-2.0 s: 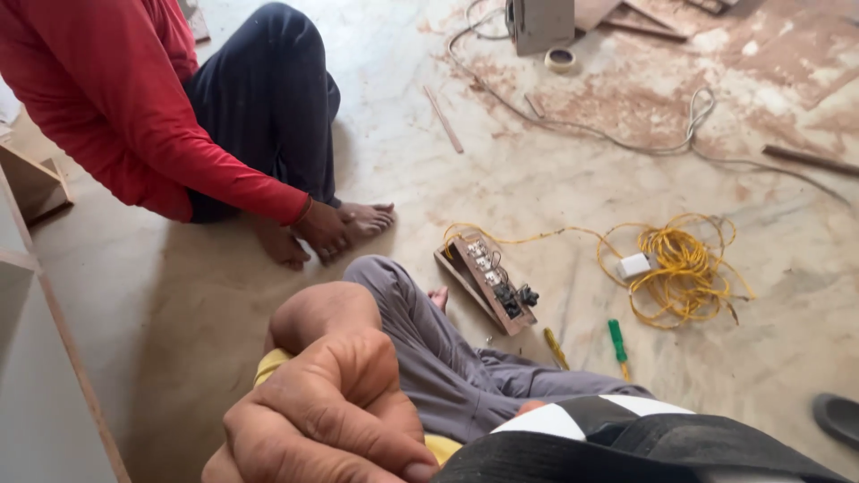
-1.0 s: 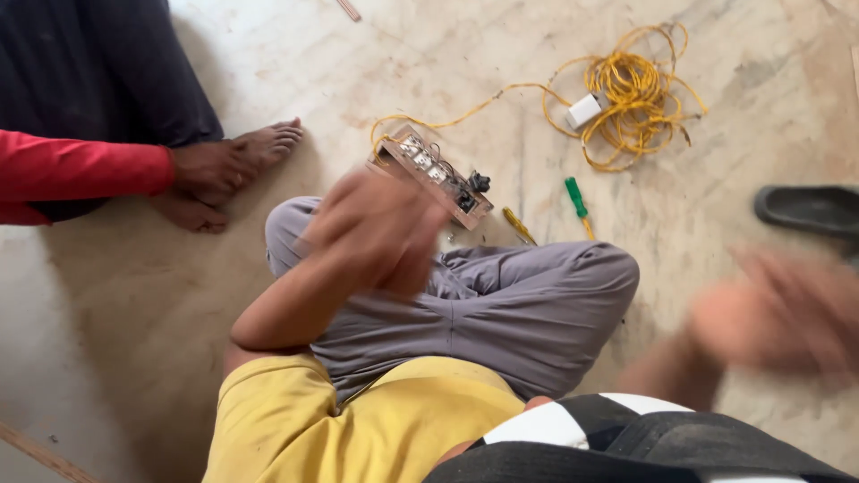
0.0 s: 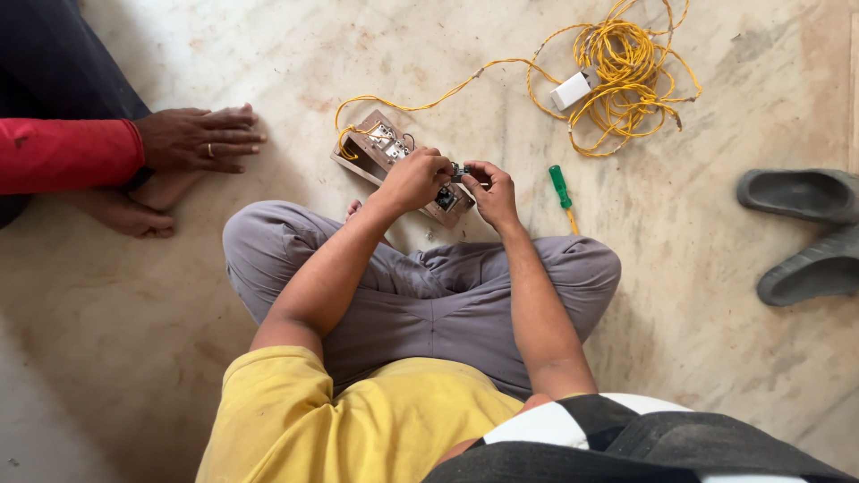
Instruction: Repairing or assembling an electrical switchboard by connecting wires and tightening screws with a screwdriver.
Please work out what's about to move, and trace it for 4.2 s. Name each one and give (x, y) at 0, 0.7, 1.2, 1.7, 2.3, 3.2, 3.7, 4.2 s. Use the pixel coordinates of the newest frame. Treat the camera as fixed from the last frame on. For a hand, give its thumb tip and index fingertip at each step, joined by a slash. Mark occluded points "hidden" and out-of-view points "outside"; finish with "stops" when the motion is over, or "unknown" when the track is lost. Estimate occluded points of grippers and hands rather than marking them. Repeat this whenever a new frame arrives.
wooden switchboard: (403, 166) (400, 171) (398, 171) (393, 170) (383, 163) (423, 146) (428, 147) (411, 164)
black socket module: (458, 172) (462, 172) (459, 171) (447, 173) (418, 171) (467, 187) (476, 179) (473, 174)
left hand: (445, 179)/(448, 176) (441, 177)/(441, 171) (434, 176)/(433, 172) (435, 196)/(436, 194) (425, 183)/(426, 182) (460, 174)/(462, 171) (472, 191)/(467, 184) (469, 212)/(453, 194)
right hand: (462, 178)/(463, 165) (466, 177)/(463, 168) (466, 181)/(466, 166) (453, 198)/(457, 196) (430, 204)/(423, 191) (470, 184)/(470, 174) (477, 179)/(479, 169) (474, 204)/(472, 196)

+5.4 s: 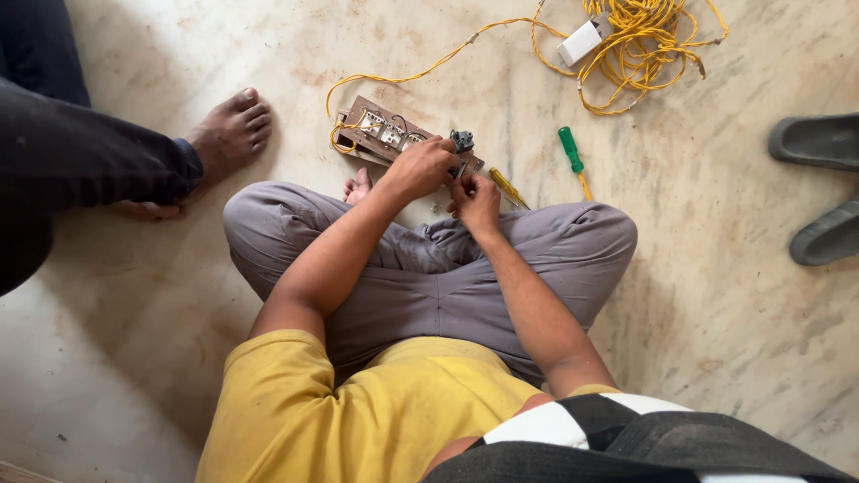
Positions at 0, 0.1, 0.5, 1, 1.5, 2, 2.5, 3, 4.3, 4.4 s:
right hand: (455, 180)/(454, 190) (453, 180)/(453, 190) (455, 178)/(456, 191) (454, 176)/(461, 187) (463, 180)/(467, 181) (449, 200)/(471, 154) (453, 197)/(485, 160) (460, 189)/(459, 187) (457, 181)/(457, 192) (456, 182)/(457, 193)

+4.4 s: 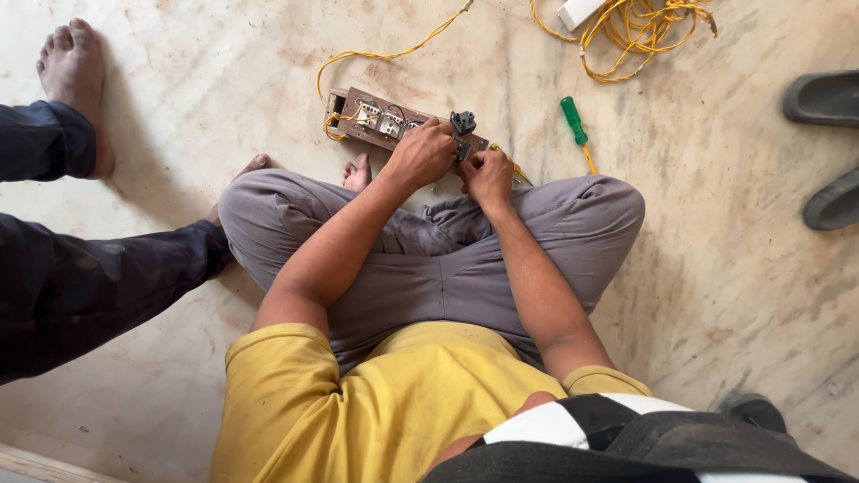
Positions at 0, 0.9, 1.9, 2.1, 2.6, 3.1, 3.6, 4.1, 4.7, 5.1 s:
black socket module: (462, 122) (462, 110) (474, 110) (470, 106) (468, 108) (468, 113) stops
left hand: (451, 155)/(446, 155) (452, 157)/(448, 156) (456, 158)/(458, 157) (458, 159)/(457, 156) (459, 158)/(456, 155) (456, 160)/(460, 154) (453, 162)/(455, 151) (425, 155)/(422, 135) (440, 163)/(425, 136) (441, 168)/(426, 139)
right hand: (461, 160)/(462, 171) (465, 151)/(467, 150) (476, 153)/(474, 150) (475, 152)/(473, 147) (474, 151)/(474, 148) (468, 158)/(475, 140) stops

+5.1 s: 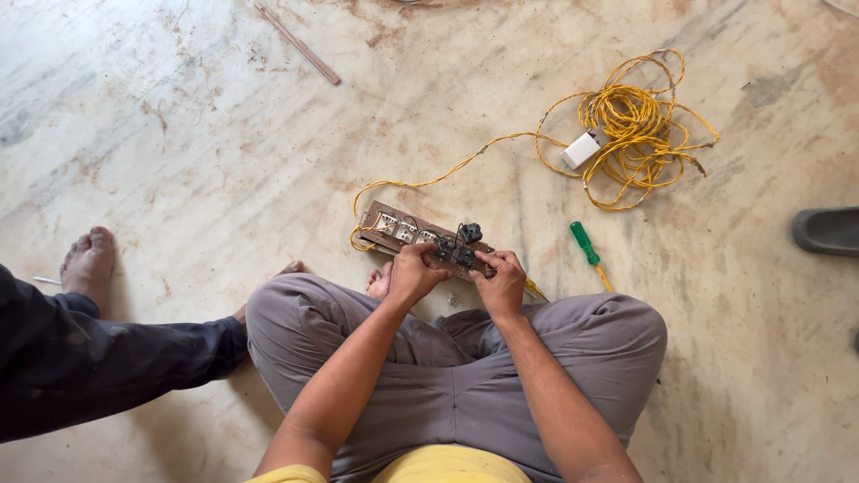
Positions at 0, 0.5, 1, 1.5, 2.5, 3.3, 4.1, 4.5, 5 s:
left hand: (448, 274)/(435, 249) (457, 269)/(459, 257) (451, 270)/(456, 268) (453, 262)/(452, 259) (452, 243)/(450, 242) (449, 246)/(448, 248) (461, 268)/(458, 264) stops
right hand: (469, 272)/(476, 250) (468, 270)/(478, 249) (468, 268)/(476, 251) (465, 273)/(471, 260) (479, 266)/(481, 262) (479, 268)/(484, 265) (470, 267)/(475, 266) (483, 274)/(481, 281) (489, 273)/(481, 273)

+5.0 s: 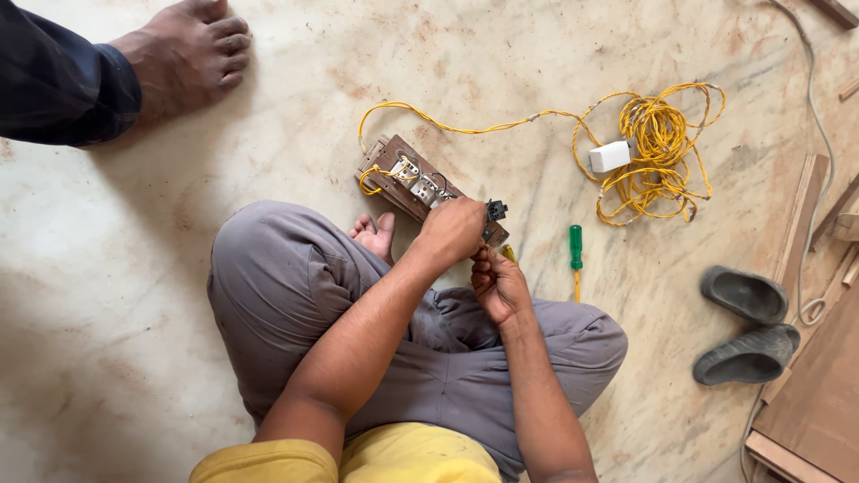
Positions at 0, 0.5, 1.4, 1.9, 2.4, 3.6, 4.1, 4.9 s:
wooden switchboard: (431, 193) (430, 190) (435, 188) (446, 188) (451, 191) (446, 188) (451, 188) (442, 182)
black socket module: (495, 209) (492, 205) (491, 204) (500, 205) (509, 203) (508, 199) (509, 198) (503, 196)
right hand: (490, 248)/(482, 245) (488, 242)/(489, 233) (479, 244)/(485, 231) (489, 243)/(493, 233) (503, 238)/(506, 233) (504, 241)/(506, 231) (502, 240)/(506, 229) (495, 228)/(491, 235)

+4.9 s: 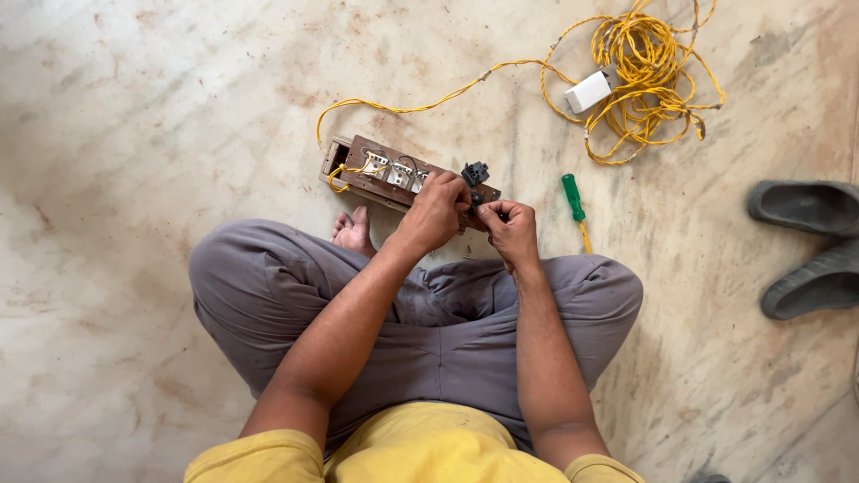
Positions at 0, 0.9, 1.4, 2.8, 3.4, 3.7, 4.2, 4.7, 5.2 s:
wooden switchboard: (412, 178) (410, 181) (413, 183) (414, 177) (426, 176) (441, 175) (459, 176) (435, 171) (435, 176)
black socket module: (475, 173) (475, 176) (476, 176) (479, 172) (483, 167) (495, 166) (499, 162) (488, 167) (492, 174)
left hand: (461, 204)/(463, 202) (460, 216)/(465, 210) (464, 214)/(461, 210) (464, 214)/(467, 210) (462, 206)/(477, 198) (473, 202)/(482, 198) (480, 199)/(486, 192) (481, 204)/(483, 200) (468, 208)/(487, 192)
right hand: (480, 207)/(478, 214) (474, 218)/(477, 206) (479, 217)/(481, 207) (482, 211)/(482, 204) (495, 201)/(497, 192) (504, 197)/(497, 196) (510, 200)/(506, 200) (491, 198)/(491, 200) (498, 203)/(499, 202)

